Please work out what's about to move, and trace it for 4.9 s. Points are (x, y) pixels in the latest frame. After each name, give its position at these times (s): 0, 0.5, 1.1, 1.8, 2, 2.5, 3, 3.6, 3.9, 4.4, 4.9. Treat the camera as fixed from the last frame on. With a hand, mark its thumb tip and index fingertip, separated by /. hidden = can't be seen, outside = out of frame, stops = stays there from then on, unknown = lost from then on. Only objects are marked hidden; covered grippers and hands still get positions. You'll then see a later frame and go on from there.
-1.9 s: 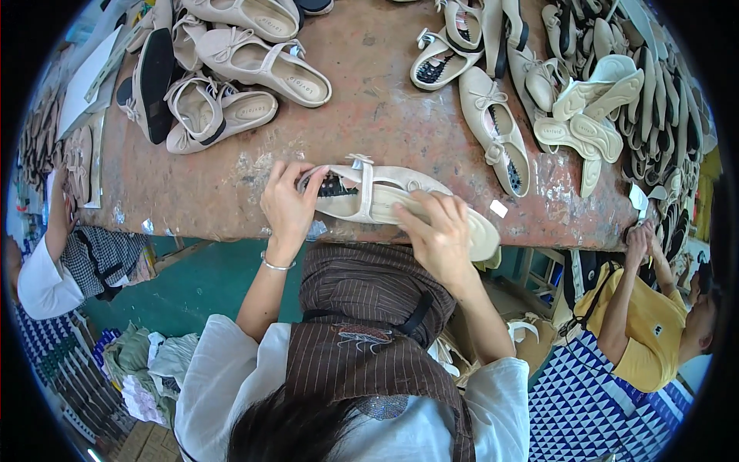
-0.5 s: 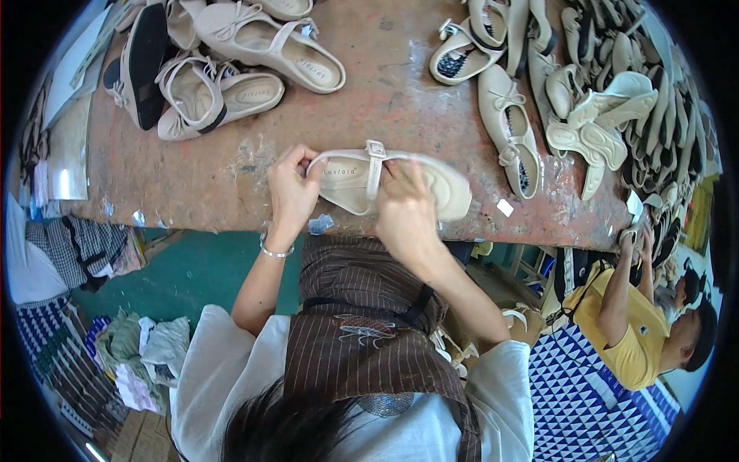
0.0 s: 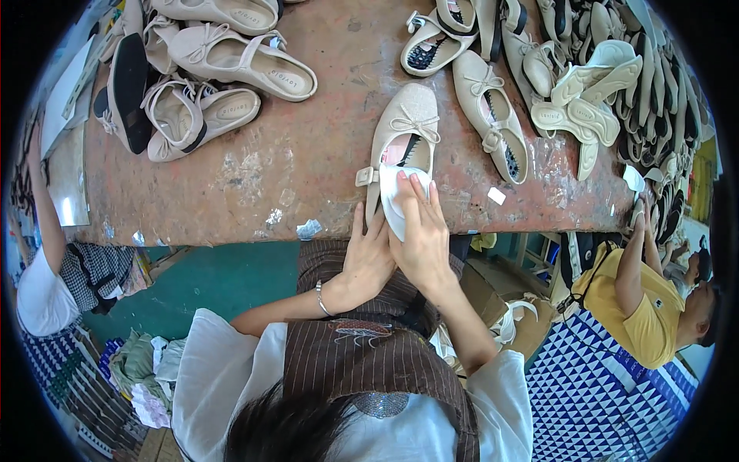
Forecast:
beige strap shoe with bow: (402, 156) (398, 150) (398, 153) (388, 145) (383, 140) (376, 138) (385, 158) (381, 161) (385, 159) (383, 152) (381, 151)
beige insole with white underside: (402, 199) (402, 177) (402, 152) hidden hidden hidden (394, 180) (393, 177) (394, 180) (398, 199) hidden
left hand: (397, 252)/(402, 221) (394, 244)/(393, 215) (390, 248)/(397, 224) (386, 240)/(389, 214) (385, 239)/(386, 214) (390, 234)/(392, 211) (396, 141)/(406, 112) (387, 136)/(389, 116) (393, 132)/(403, 114) (404, 143)/(402, 139) (399, 110)/(396, 120)
right hand: (400, 214)/(397, 189) (392, 160)/(393, 142) (388, 182)/(405, 145) (386, 142)/(390, 142) (383, 146)/(387, 147) (380, 152)/(379, 139) (421, 177)/(425, 155) unknown

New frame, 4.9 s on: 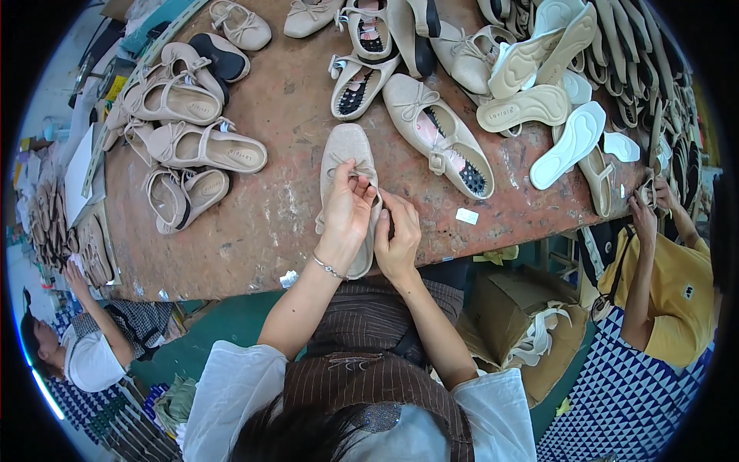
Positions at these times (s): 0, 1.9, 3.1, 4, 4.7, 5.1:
beige strap shoe with bow: (349, 196) (127, 165) stops
beige strap shoe with bow: (438, 135) (438, 135) (334, 239) (335, 232) (357, 225) (393, 196)
beige insole with white underside: (568, 144) (593, 138) (391, 257) (308, 239) (326, 237) (355, 243)
left hand: (349, 156)/(351, 165) (283, 130)/(276, 101) (298, 249)/(262, 228) (298, 227)/(287, 215) (316, 244)/(313, 249) (383, 290)/(384, 262)
right hand: (383, 214)/(383, 191) (551, 159)/(579, 153) (415, 257)/(406, 227) (333, 249)/(324, 233) (382, 201)/(382, 173) (384, 254)/(384, 245)

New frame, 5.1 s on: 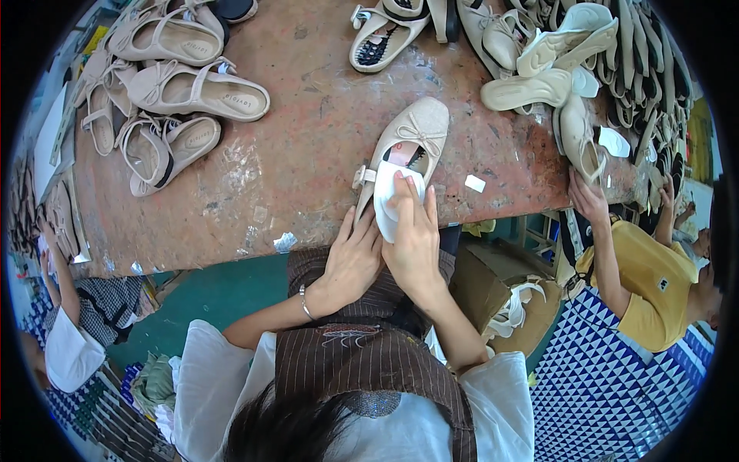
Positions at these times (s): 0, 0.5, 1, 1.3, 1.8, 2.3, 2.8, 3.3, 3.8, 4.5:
beige strap shoe with bow: (404, 156) (406, 153) (404, 152) (403, 150) (403, 144) (395, 137) (395, 139) (391, 127) (45, 110) (97, 128)
beige insole with white underside: (396, 199) (408, 160) (409, 157) (409, 150) (406, 149) (402, 148) (399, 147) (388, 141) hidden hidden
beige strap shoe with bow: (580, 136) (580, 136) (580, 136) (580, 136) (580, 136) (580, 136) (563, 135) (577, 153) (89, 86) (110, 87)
beige insole with white underside: (527, 90) (527, 90) (527, 90) (527, 90) (527, 90) (527, 90) (527, 90) (527, 90) (527, 90) (518, 104)
left hand: (383, 254)/(386, 224) (392, 247)/(395, 222) (392, 250)/(393, 222) (389, 245)/(392, 220) (390, 235)/(392, 215) (386, 229)/(391, 202) (428, 190)/(429, 149) (403, 185)/(402, 138) (83, 109)/(48, 104) outside
right hand: (391, 215)/(394, 206) (403, 173)/(403, 147) (392, 187)/(397, 147) (389, 171)/(395, 140) (391, 151)/(400, 131) (380, 154)/(393, 149) (580, 163)/(593, 149) (584, 172)/(590, 162) (169, 207)/(131, 183) (537, 110)/(532, 85)

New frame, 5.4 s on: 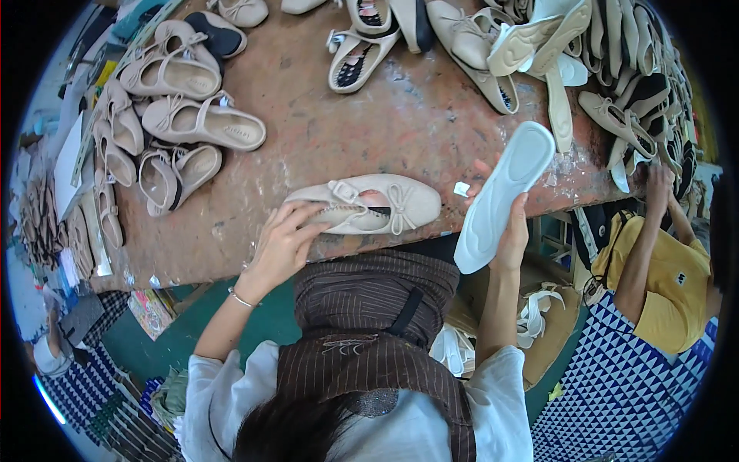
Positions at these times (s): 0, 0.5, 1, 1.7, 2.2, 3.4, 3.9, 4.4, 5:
beige strap shoe with bow: (364, 204) (351, 210) (359, 209) (349, 207) (350, 206) (372, 171) (373, 167) (373, 164) (375, 158)
beige insole with white underside: (503, 196) (440, 208) (437, 198) (358, 211) (360, 210) (378, 209) (376, 189) hidden hidden
left hand: (312, 240)/(327, 226) (332, 221)/(336, 192) (339, 229)/(335, 187) (309, 208)/(291, 188) (305, 195)/(297, 189) (387, 252)/(384, 221) (383, 256)/(382, 228) (380, 250)/(379, 222) (375, 248)/(376, 219)
right hand: (529, 193)/(497, 159) (459, 190)/(420, 169) (446, 223)/(442, 189) (346, 216)/(339, 206) (348, 222)/(338, 206) (383, 225)/(374, 187) (375, 205)/(367, 168) (371, 186)/(371, 150) (369, 164)/(373, 158)

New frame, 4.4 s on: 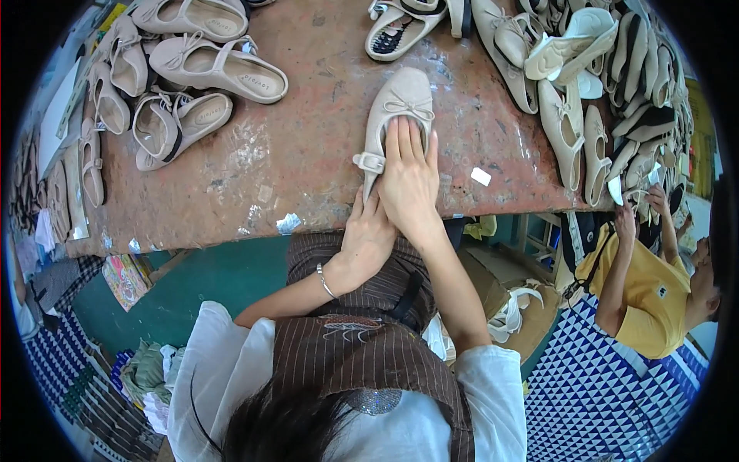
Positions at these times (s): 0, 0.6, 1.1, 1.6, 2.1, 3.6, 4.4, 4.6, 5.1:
beige strap shoe with bow: (395, 133) (395, 128) (398, 120) (401, 119) (100, 38) (98, 80) stops
beige strap shoe with bow: (562, 129) (562, 129) (562, 129) (469, 153) (142, 28) (123, 63) stops
beige strap shoe with bow: hidden hidden outside outside outside (372, 160) (374, 163) (374, 164) (412, 147)
beige insole with white underside: (570, 116) (570, 116) (570, 116) (570, 116) (565, 118) (439, 186) (385, 169) (384, 167) (413, 150)
left hand: (388, 222)/(390, 194) (383, 220)/(388, 191) (426, 183)/(413, 133) (417, 184)/(420, 139) (97, 96)/(96, 76) (312, 171)/(288, 145) (313, 153)/(310, 149) (308, 151)/(308, 149) (380, 207)/(367, 210)
right hand: (390, 155)/(396, 119) (388, 133)/(392, 128) (530, 158)/(556, 145) (479, 155)/(469, 153) (555, 96)/(573, 81) (416, 190)/(403, 171) (366, 186)/(341, 172) (368, 190)/(350, 166) (433, 115)/(444, 102)

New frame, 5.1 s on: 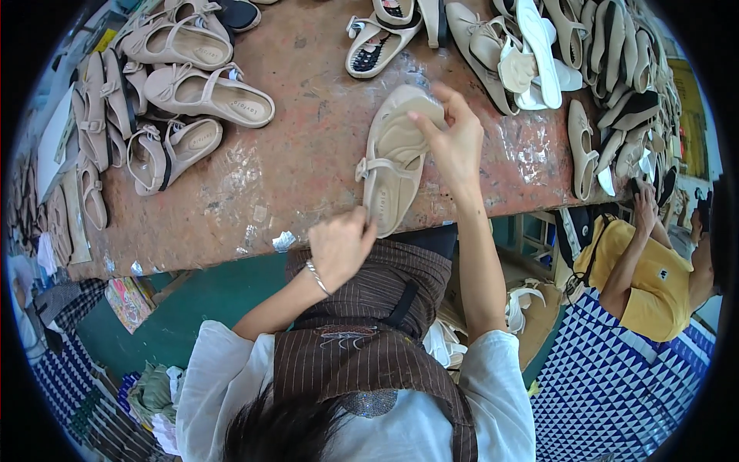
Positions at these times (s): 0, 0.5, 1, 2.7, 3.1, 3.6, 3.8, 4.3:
beige strap shoe with bow: (396, 159) (395, 146) (397, 142) (399, 135) (353, 107) hidden hidden hidden
beige insole with white underside: (398, 162) (394, 158) (390, 152) (413, 144) hidden hidden hidden hidden
beige strap shoe with bow: hidden hidden hidden (458, 126) (397, 129) (84, 95) stops
beige strap shoe with bow: (394, 10) (394, 10) (394, 10) (394, 10) (394, 10) (394, 10) outside (360, 192)
beige insole with white underside: (538, 49) (538, 49) (538, 49) (538, 49) (537, 43) (600, 98) (610, 108) (517, 191)
left hand: (371, 220)/(358, 224) (389, 245)/(387, 218) (391, 243)/(391, 214) (462, 177)/(427, 129) (355, 158)/(368, 127) outside (374, 2)/outside (317, 170)/(355, 138)
right hand: (415, 126)/(425, 113) (390, 174)/(392, 138) (396, 169)/(392, 137) (502, 159)/(502, 148) (541, 93)/(555, 72) (592, 110)/(614, 101) (616, 153)/(612, 114) (526, 179)/(500, 151)

